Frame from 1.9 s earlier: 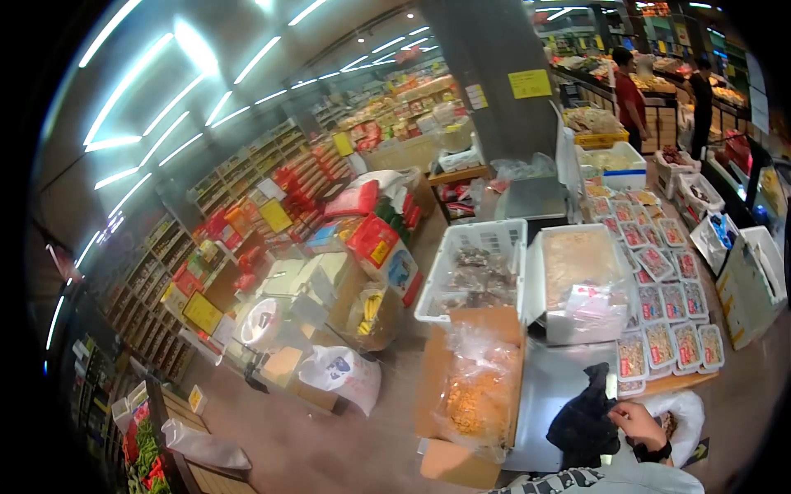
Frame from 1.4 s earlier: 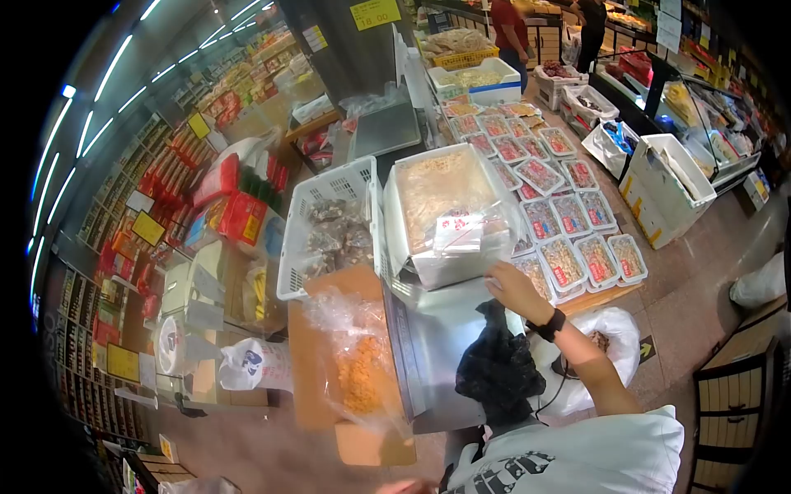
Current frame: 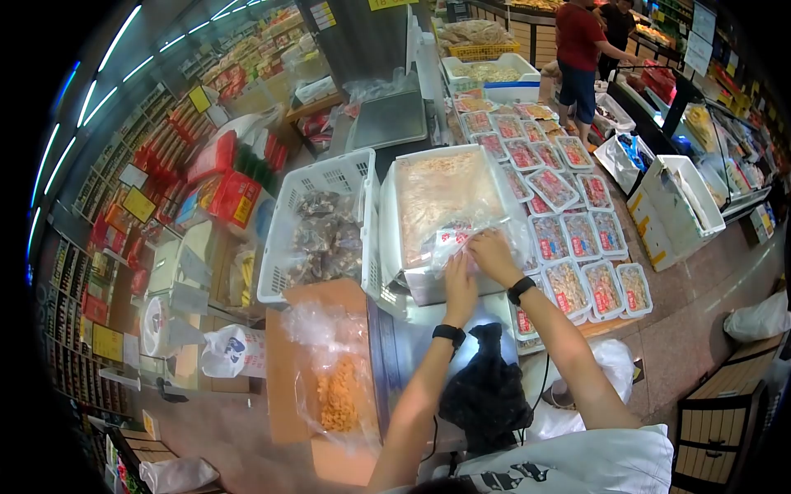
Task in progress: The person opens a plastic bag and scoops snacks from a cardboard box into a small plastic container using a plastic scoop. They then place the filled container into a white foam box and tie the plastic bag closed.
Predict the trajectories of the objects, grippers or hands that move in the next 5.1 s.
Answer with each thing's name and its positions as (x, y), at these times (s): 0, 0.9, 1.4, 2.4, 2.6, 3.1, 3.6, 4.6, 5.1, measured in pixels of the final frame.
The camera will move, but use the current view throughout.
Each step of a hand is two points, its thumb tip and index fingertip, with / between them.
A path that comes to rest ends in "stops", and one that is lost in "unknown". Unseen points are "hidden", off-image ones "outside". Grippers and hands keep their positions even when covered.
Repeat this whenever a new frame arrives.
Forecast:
small clear plastic bag: (467, 242) (474, 237) (481, 288) outside outside outside outside outside outside
left hand: (466, 275)/(466, 255) (477, 267)/(470, 256) (452, 329)/(462, 332) outside outside outside outside/(283, 477) (274, 482)/(284, 465) outside/(316, 487)
right hand: (469, 255)/(470, 247) (508, 209)/(503, 206) (548, 287)/(549, 277) outside outside outside outside outside outside

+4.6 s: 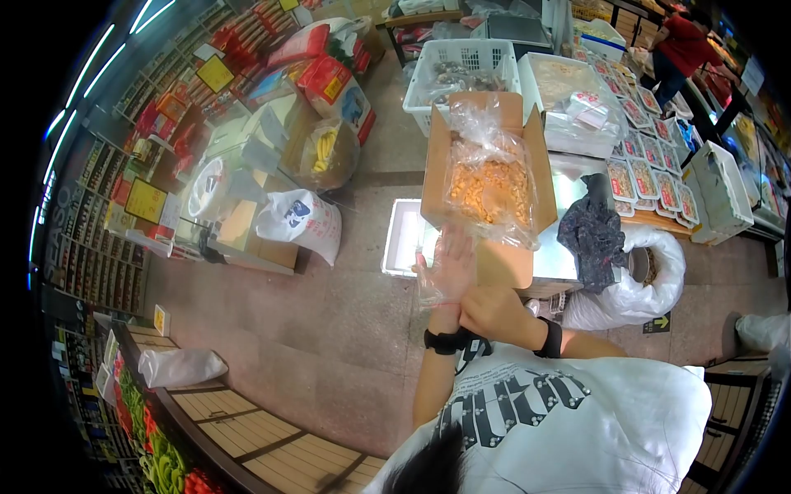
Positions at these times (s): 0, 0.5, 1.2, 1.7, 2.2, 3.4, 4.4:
small clear plastic bag: (447, 268) (458, 272) (457, 281) (457, 280) (459, 288) (429, 296) (465, 246)
left hand: (420, 250)/(445, 224) (455, 271)/(474, 259) (447, 266)/(472, 261) (454, 253)/(474, 245) (461, 269)/(474, 263) (429, 353)/(386, 287) (473, 273)/(450, 214)
right hand: (464, 314)/(472, 309) (475, 331)/(428, 300) (472, 323)/(451, 316) (486, 313)/(475, 312) (491, 316)/(480, 314) (462, 314)/(456, 307) (467, 224)/(467, 220)

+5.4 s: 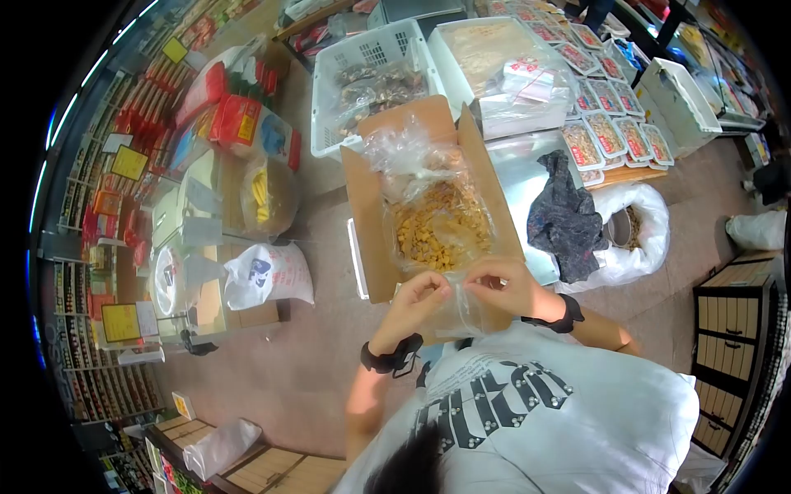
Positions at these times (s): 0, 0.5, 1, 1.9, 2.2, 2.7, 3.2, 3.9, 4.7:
small clear plastic bag: (455, 306) (499, 312) (545, 312) (536, 307) (487, 302) (432, 300) (412, 308) (373, 336) (378, 334)
clear plastic scoop: hidden hidden hidden hidden hidden hidden hidden (465, 265) (429, 234)
left hand: (448, 290)/(449, 292) (496, 289)/(494, 293) (534, 280)/(532, 280) (546, 339)/(521, 265) (517, 331)/(450, 269) (473, 318)/(405, 275) (446, 329)/(384, 282) (403, 352)/(328, 311) (409, 351)/(334, 311)
right hand: (471, 290)/(468, 284) (518, 291)/(524, 286) (552, 297)/(556, 286) (545, 288)/(550, 297) (484, 297)/(498, 294) (451, 309)/(453, 299) (431, 315)/(432, 303) (485, 278)/(486, 265) (459, 238)/(463, 236)

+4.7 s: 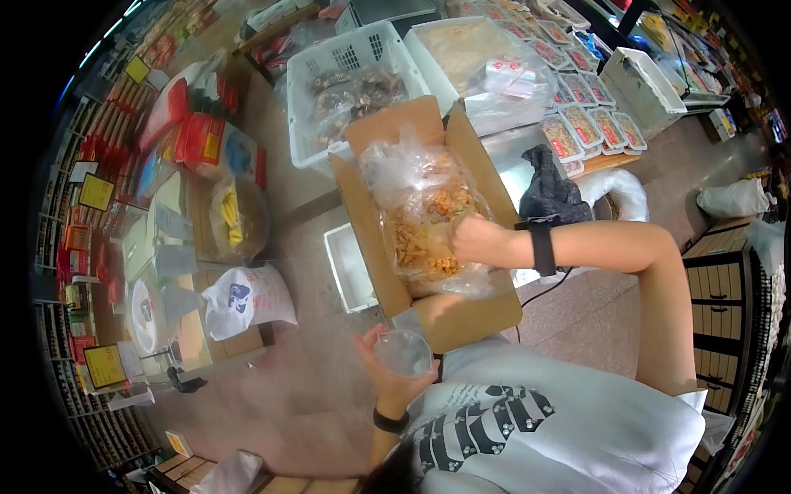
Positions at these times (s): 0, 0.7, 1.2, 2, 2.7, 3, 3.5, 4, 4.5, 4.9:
small clear plastic bag: (403, 351) (417, 345) (407, 355) (388, 358) (394, 341) (414, 334) (424, 315) (444, 293) (451, 288) (443, 291)
clear plastic scoop: (435, 238) (437, 230) (454, 218) (444, 247) (449, 270) (447, 270) (459, 260) (482, 265) (461, 279) (441, 295)
left hand: (435, 363)/(353, 333) (448, 353)/(366, 331) (440, 364)/(354, 340) (422, 369)/(341, 338) (429, 358)/(345, 309) (446, 353)/(368, 303) (448, 329)/(381, 281) (456, 302)/(392, 250) (460, 298)/(401, 248) (453, 294)/(385, 260)
right hand: (467, 240)/(470, 237) (475, 228)/(475, 225) (478, 234)/(487, 225) (475, 260)/(477, 256) (458, 279)/(470, 280) (471, 283)/(470, 289) (520, 277)/(512, 280) (568, 261)/(558, 262) (510, 270)/(538, 260) (475, 294)/(499, 275)

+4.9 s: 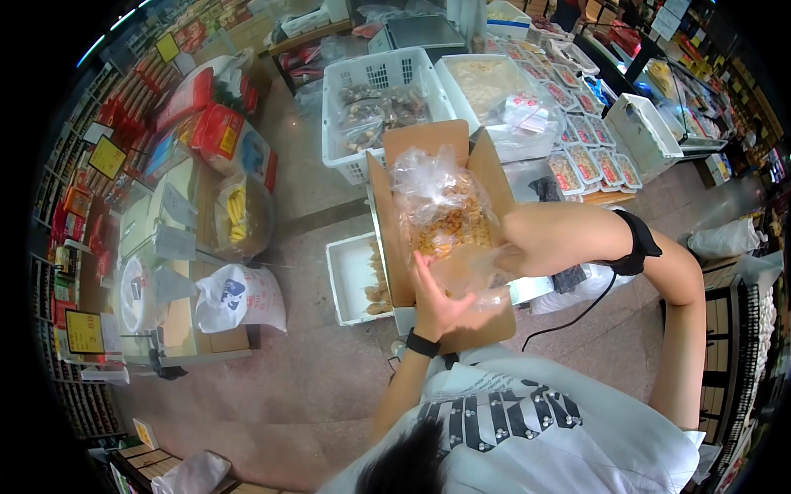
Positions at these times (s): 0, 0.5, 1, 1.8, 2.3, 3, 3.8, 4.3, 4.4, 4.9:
small clear plastic bag: (462, 285) (430, 298) (432, 308) (432, 311) (434, 315) (440, 314) (446, 314) (445, 313) (446, 311) (451, 306)
clear plastic scoop: (478, 267) (470, 240) (451, 229) (453, 265) (456, 267) (453, 273) (452, 268) (453, 266) (458, 265) (492, 267)
left hand: (469, 291)/(413, 250) (450, 304)/(390, 275) (452, 314)/(391, 281) (454, 328)/(394, 287) (460, 335)/(399, 294) (462, 333)/(406, 291) (470, 331)/(414, 288) (467, 331)/(415, 286) (467, 329)/(417, 284) (467, 318)/(417, 274)
right hand: (510, 263)/(526, 254) (496, 255)/(504, 251) (483, 251)/(485, 253) (489, 277)/(494, 276) (475, 293)/(486, 294) (475, 282)/(484, 274) (474, 277)/(474, 281) (488, 290)/(480, 295) (495, 291)/(486, 292) (565, 289)/(552, 282)

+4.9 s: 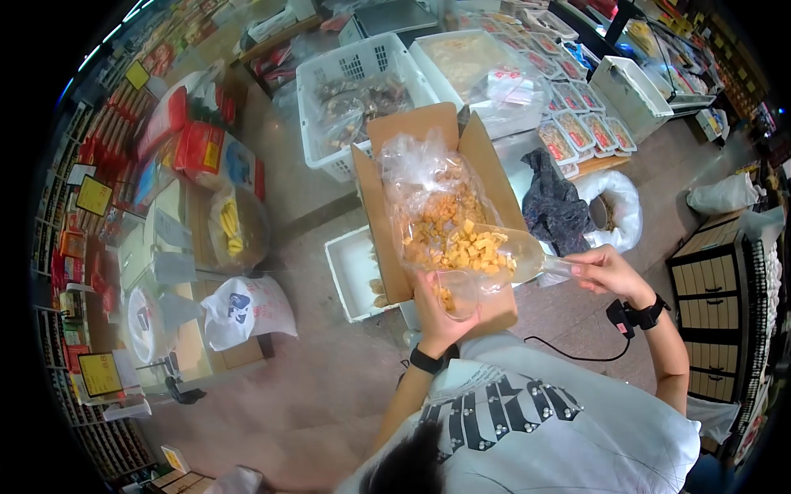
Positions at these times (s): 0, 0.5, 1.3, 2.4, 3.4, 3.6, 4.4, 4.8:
clear plastic scoop: (494, 254) (492, 289) (472, 298) (439, 201) (442, 207) (441, 240) (453, 233) (457, 236)
left hand: (474, 307)/(417, 270) (478, 306)/(420, 268) (473, 306)/(415, 269) (464, 315)/(400, 275) (466, 312)/(404, 271) (463, 312)/(401, 272) (463, 320)/(403, 278) (464, 320)/(406, 277)
right hand: (572, 270)/(558, 263) (549, 280)/(548, 271) (518, 320)/(546, 305) (458, 229)/(458, 222) (463, 239)/(465, 239) (465, 252)/(466, 252) (482, 256)/(484, 255) (483, 265)/(490, 266)

